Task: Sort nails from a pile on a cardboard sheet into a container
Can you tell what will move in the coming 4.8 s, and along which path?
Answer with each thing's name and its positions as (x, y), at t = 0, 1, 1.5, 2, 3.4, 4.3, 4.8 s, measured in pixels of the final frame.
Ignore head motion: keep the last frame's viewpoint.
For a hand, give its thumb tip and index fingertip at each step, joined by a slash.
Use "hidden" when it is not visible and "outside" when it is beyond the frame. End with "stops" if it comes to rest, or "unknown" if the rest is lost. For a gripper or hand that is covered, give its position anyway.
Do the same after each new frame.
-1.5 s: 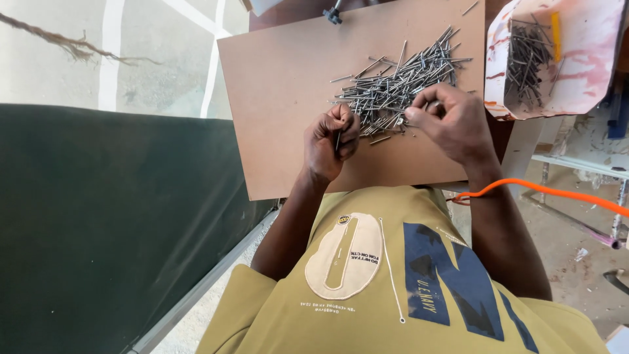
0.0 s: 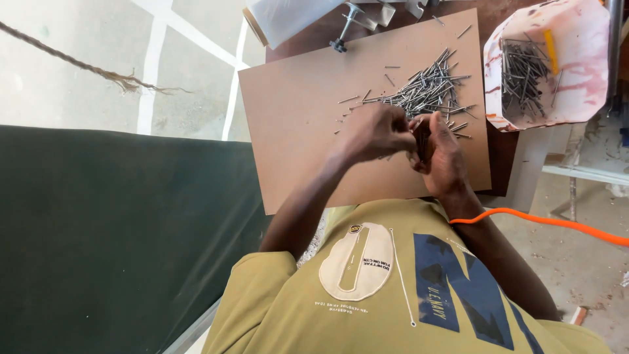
bunch of steel nails: (421, 144) (437, 147) (440, 155) (463, 154) (438, 136) (421, 132) (445, 133)
left hand: (418, 142)/(404, 139) (400, 114)/(404, 95) (395, 108)/(395, 103) (447, 127)/(446, 123) (410, 112)/(406, 110) (404, 113)/(410, 119) (396, 112)/(391, 93)
right hand: (439, 114)/(412, 126) (450, 112)/(428, 138) (444, 120)/(429, 141) (472, 120)/(455, 131) (432, 110)/(425, 107) (422, 109)/(405, 115) (462, 103)/(432, 126)

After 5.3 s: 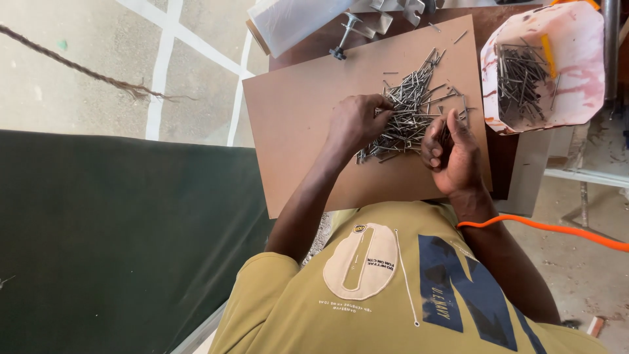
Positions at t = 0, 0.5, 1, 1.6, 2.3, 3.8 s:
bunch of steel nails: (444, 140) (447, 144) (427, 140) (415, 139) (421, 137) (416, 146)
left hand: (391, 114)/(392, 109) (395, 110)/(396, 108) (405, 121)/(400, 123) (412, 123)/(411, 127) (422, 132)/(421, 127) (404, 138)/(401, 141)
right hand: (457, 111)/(434, 132) (457, 110)/(434, 133) (419, 108)/(414, 109) (422, 120)/(414, 121) (441, 108)/(410, 118) (411, 115)/(404, 120)

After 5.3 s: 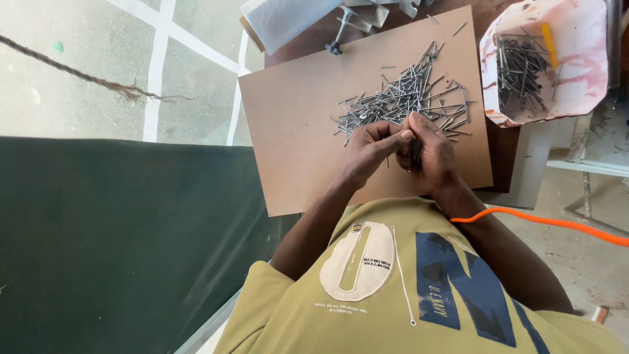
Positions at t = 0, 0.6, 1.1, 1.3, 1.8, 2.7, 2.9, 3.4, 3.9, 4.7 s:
bunch of steel nails: (415, 150) (457, 140) (438, 148) (431, 151) (428, 143) (460, 146) (452, 146) (426, 144) (417, 144) (535, 57)
left hand: (420, 135)/(418, 142) (390, 151)/(389, 142) (366, 145)/(365, 139) (375, 135)/(370, 129) (411, 144)/(409, 140) (393, 137)/(385, 132) (390, 129)/(390, 125) (396, 118)/(391, 119) (394, 115)/(395, 131) (381, 122)/(371, 137)
right hand: (414, 112)/(405, 132) (468, 101)/(452, 123) (395, 151)/(399, 143) (425, 136)/(418, 141) (422, 120)/(420, 122) (469, 109)/(457, 127) (456, 110)/(446, 126) (408, 121)/(404, 127) (387, 134)/(387, 138) (529, 45)/(528, 48)

